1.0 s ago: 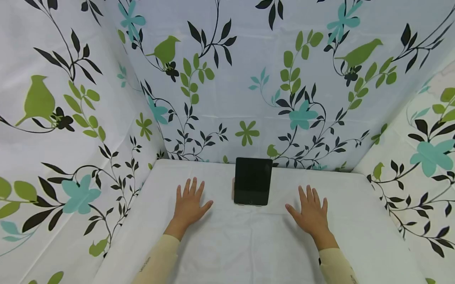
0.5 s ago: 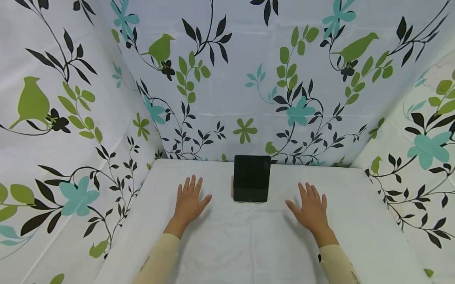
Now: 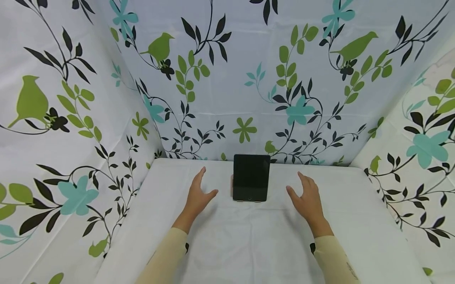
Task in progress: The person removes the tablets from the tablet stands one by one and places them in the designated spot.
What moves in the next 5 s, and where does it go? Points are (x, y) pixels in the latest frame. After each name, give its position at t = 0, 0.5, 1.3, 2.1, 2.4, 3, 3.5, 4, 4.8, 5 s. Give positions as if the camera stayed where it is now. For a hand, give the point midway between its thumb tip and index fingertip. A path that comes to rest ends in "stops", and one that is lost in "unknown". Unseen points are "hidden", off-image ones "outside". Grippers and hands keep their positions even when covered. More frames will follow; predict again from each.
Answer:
black tablet: (251, 177) (251, 177) (251, 177) (251, 178) (251, 177) (250, 178) (250, 176) (251, 174) (257, 172) (259, 171)
left hand: (208, 177) (217, 169) (227, 176) (231, 181) (232, 181) (231, 180) (230, 179) (231, 177) (235, 174) (238, 172)
right hand: (289, 179) (282, 172) (266, 178) (262, 183) (262, 183) (261, 184) (261, 183) (262, 180) (270, 176) (273, 175)

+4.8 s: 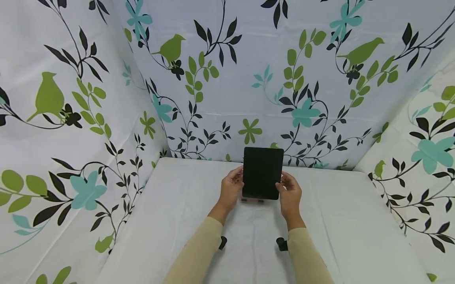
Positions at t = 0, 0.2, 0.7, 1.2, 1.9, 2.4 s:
black tablet: (262, 173) (265, 172) (277, 173) (288, 179) (300, 190) (300, 198)
left hand: (240, 174) (243, 173) (255, 173) (267, 178) (279, 189) (280, 195)
right hand: (275, 177) (278, 176) (289, 177) (301, 182) (311, 193) (311, 200)

